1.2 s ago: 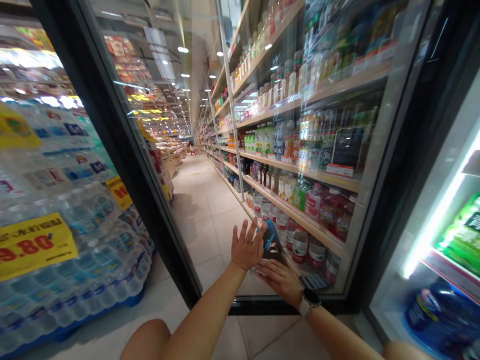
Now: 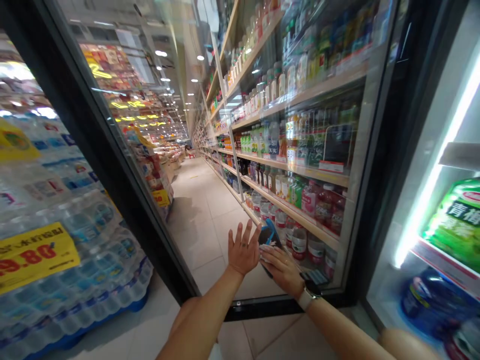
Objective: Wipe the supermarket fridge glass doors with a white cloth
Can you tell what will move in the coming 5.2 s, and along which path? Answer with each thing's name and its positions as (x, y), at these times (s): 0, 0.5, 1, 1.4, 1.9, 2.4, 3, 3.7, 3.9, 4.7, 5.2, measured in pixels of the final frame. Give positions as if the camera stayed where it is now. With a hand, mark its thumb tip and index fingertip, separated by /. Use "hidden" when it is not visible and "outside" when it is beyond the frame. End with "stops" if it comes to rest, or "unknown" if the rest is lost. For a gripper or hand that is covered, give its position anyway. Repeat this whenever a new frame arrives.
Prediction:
white cloth: (267, 253) (307, 216) (291, 228) (268, 248) (305, 213) (264, 237) (264, 237) (260, 226) (232, 209) (236, 224) (197, 214)
right hand: (269, 263)/(258, 260) (312, 225)/(304, 208) (293, 238)/(281, 227) (275, 255)/(263, 250) (310, 224)/(312, 209) (268, 257)/(266, 232) (273, 255)/(264, 230) (280, 239)/(277, 221) (285, 242)/(278, 226) (281, 238)/(278, 224) (265, 225)/(255, 210)

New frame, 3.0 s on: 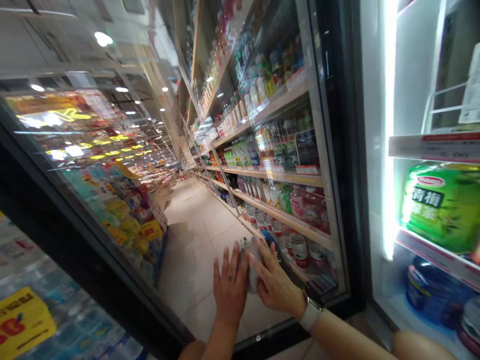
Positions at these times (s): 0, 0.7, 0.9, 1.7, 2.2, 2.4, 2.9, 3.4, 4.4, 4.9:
white cloth: (251, 260) (245, 249) (211, 238) (223, 250) (183, 246) (215, 251) (189, 246) (192, 245) (190, 245) (208, 247)
left hand: (242, 269)/(249, 253) (251, 255)/(252, 241) (226, 248)/(228, 234) (228, 262)/(227, 250) (199, 252)/(183, 243) (221, 260)/(216, 250) (203, 252)/(188, 243) (205, 251)/(192, 243) (206, 246)/(188, 240) (222, 255)/(219, 246)
right hand: (265, 276)/(249, 252) (271, 257)/(263, 238) (277, 258)/(265, 243) (274, 253)/(267, 240) (255, 243)/(242, 230) (238, 239)/(226, 227) (239, 243)/(226, 232) (238, 241)/(225, 229) stops

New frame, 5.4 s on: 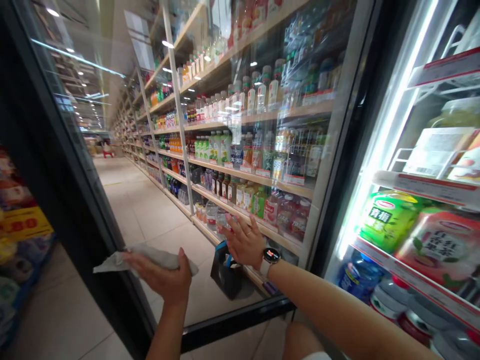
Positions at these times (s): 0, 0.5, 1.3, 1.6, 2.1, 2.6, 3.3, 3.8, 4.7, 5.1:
white cloth: (146, 259) (174, 257) (160, 263) (233, 276) (150, 255) (219, 266) (169, 261) (183, 256) (133, 251) (209, 264)
left hand: (185, 250)/(135, 254) (197, 261)/(182, 250) (178, 258)/(137, 258) (229, 277)/(240, 262) (164, 257)/(130, 249) (223, 273)/(233, 258) (192, 264)/(178, 252) (192, 266)/(186, 252) (162, 258)/(127, 247) (215, 268)/(221, 254)
right hand: (229, 241)/(217, 226) (229, 242)/(218, 226) (231, 243)/(219, 228) (231, 242)/(220, 228) (232, 243)/(220, 228) (232, 244)/(221, 230) (232, 243)/(221, 229) (233, 247)/(223, 233) (229, 262)/(223, 243) (226, 261)/(222, 241)

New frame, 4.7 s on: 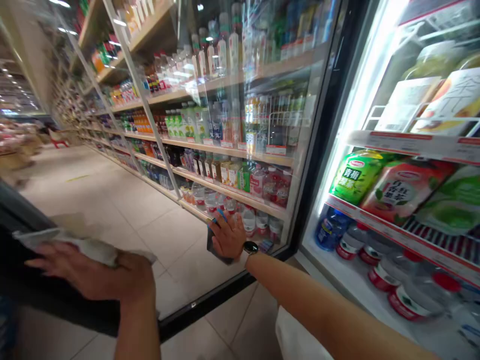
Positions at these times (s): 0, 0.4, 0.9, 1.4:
white cloth: (84, 248) (189, 244) (140, 242) (174, 235)
left hand: (128, 249)/(72, 245) (197, 246)/(200, 233) (163, 246)/(139, 235) (176, 247)/(171, 233)

